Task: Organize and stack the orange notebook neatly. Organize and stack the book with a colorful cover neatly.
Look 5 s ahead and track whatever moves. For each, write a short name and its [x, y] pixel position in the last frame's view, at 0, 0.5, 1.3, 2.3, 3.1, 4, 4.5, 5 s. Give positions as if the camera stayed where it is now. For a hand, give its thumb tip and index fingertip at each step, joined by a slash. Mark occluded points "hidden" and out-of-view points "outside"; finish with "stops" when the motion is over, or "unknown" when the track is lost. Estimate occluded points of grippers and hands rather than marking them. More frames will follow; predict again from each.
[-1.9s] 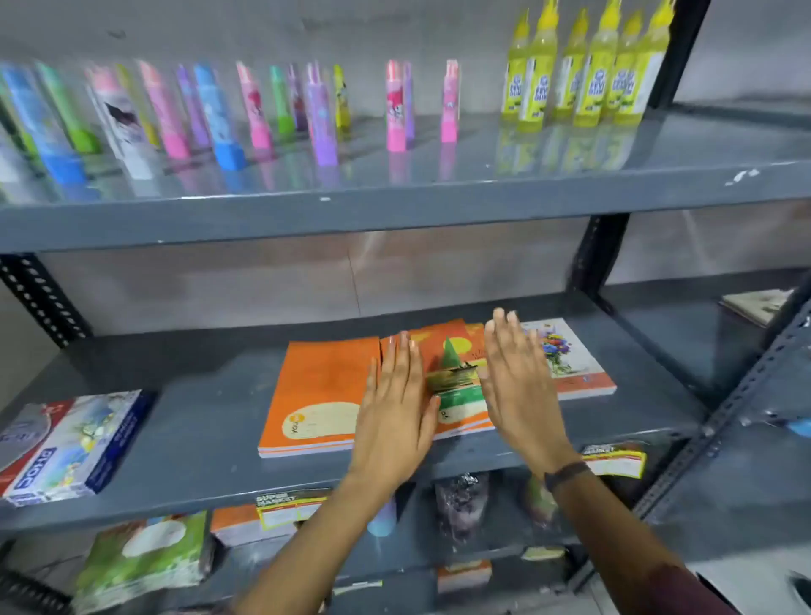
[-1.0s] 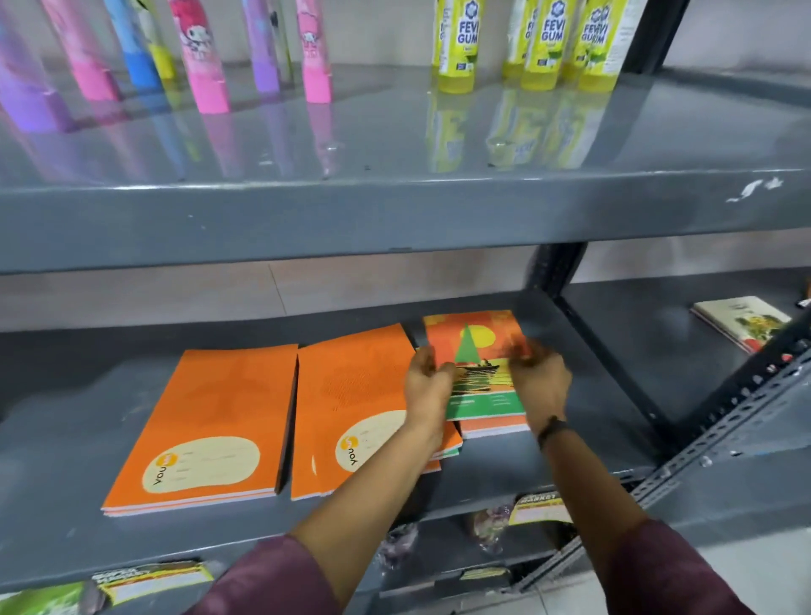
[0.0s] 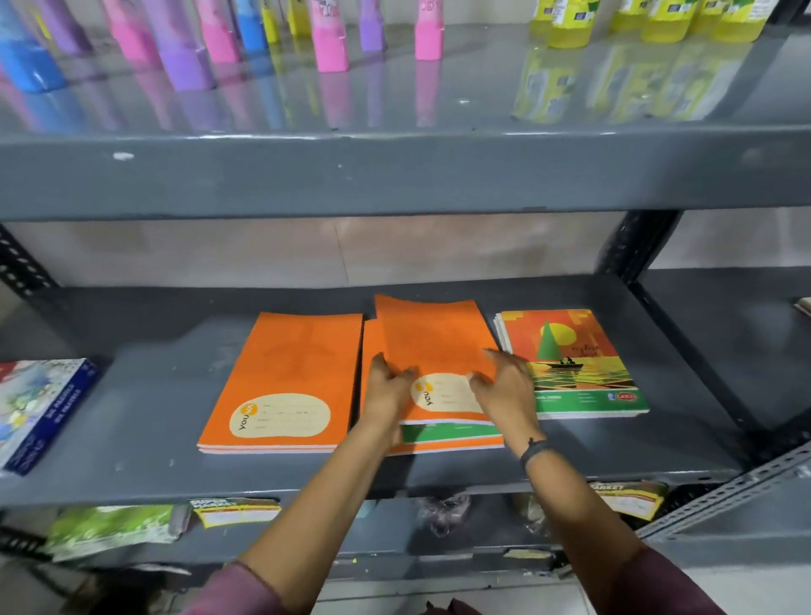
orange notebook: [437, 359] [266, 376] [263, 391] [263, 391] [263, 391] hidden hidden hidden
sailboat cover notebook: [446, 432] [446, 432] [422, 383] [570, 366] [570, 366] [570, 366] [570, 366] hidden
orange notebook: [373, 349] [373, 349] [373, 349] [424, 377] [343, 339] [272, 395] stops
sailboat cover notebook: hidden hidden hidden hidden [455, 381] [438, 374] [482, 333] [568, 361]
left hand: [414, 368]/[403, 352] [253, 389]/[237, 386] [405, 371]/[398, 365] [404, 377]/[391, 372] [300, 355]/[291, 332] [413, 374]/[415, 376] [433, 331]/[443, 336] [491, 337]/[508, 345]
right hand: [468, 367]/[485, 347] [322, 383]/[332, 349] [457, 364]/[475, 357] [445, 395]/[452, 361] [379, 366]/[410, 332] [438, 384]/[476, 363] [509, 298]/[521, 296] [649, 312]/[617, 339]

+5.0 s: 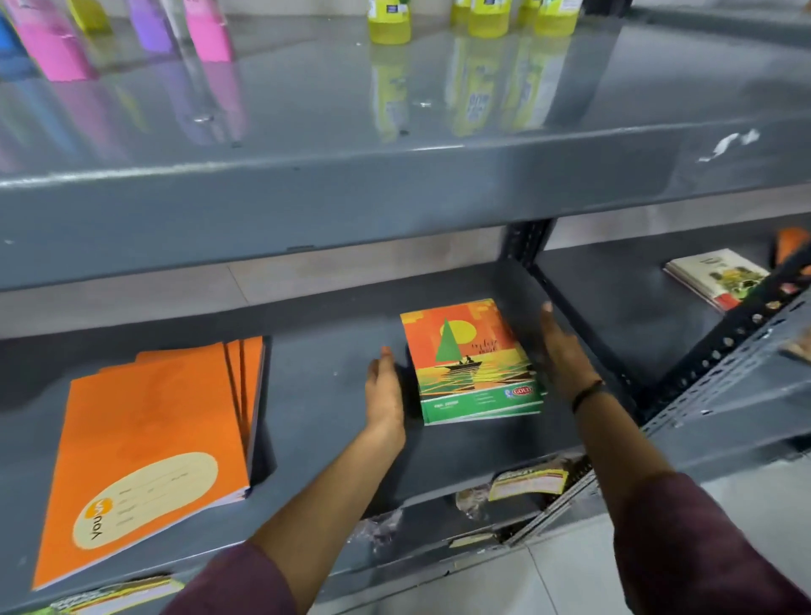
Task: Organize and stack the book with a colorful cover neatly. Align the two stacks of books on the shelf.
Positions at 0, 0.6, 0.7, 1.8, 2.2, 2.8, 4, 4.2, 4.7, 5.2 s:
orange notebook: [146, 454] [146, 454] [146, 454] [146, 454] [170, 443] [139, 445] [166, 427] [172, 424] [261, 408] [252, 415]
stack of orange notebooks: hidden hidden hidden hidden [187, 457] [153, 451] [172, 440] [177, 436] [265, 420] [253, 426]
left hand: [390, 345]/[409, 351] [471, 441]/[431, 377] [468, 438]/[425, 375] [63, 468]/[38, 468] [39, 365]/[110, 387] [46, 453]/[97, 464] [90, 455]/[99, 437] [100, 454]/[108, 436] [197, 436]/[200, 428] [396, 383]/[395, 370]
right hand: [535, 298]/[515, 326] [519, 435]/[499, 376] [521, 434]/[503, 378] [303, 397]/[309, 395] [251, 341]/[257, 357] [183, 424]/[237, 397] [213, 462]/[219, 444] [223, 462]/[231, 440] [318, 423]/[325, 410] [509, 352]/[510, 368]

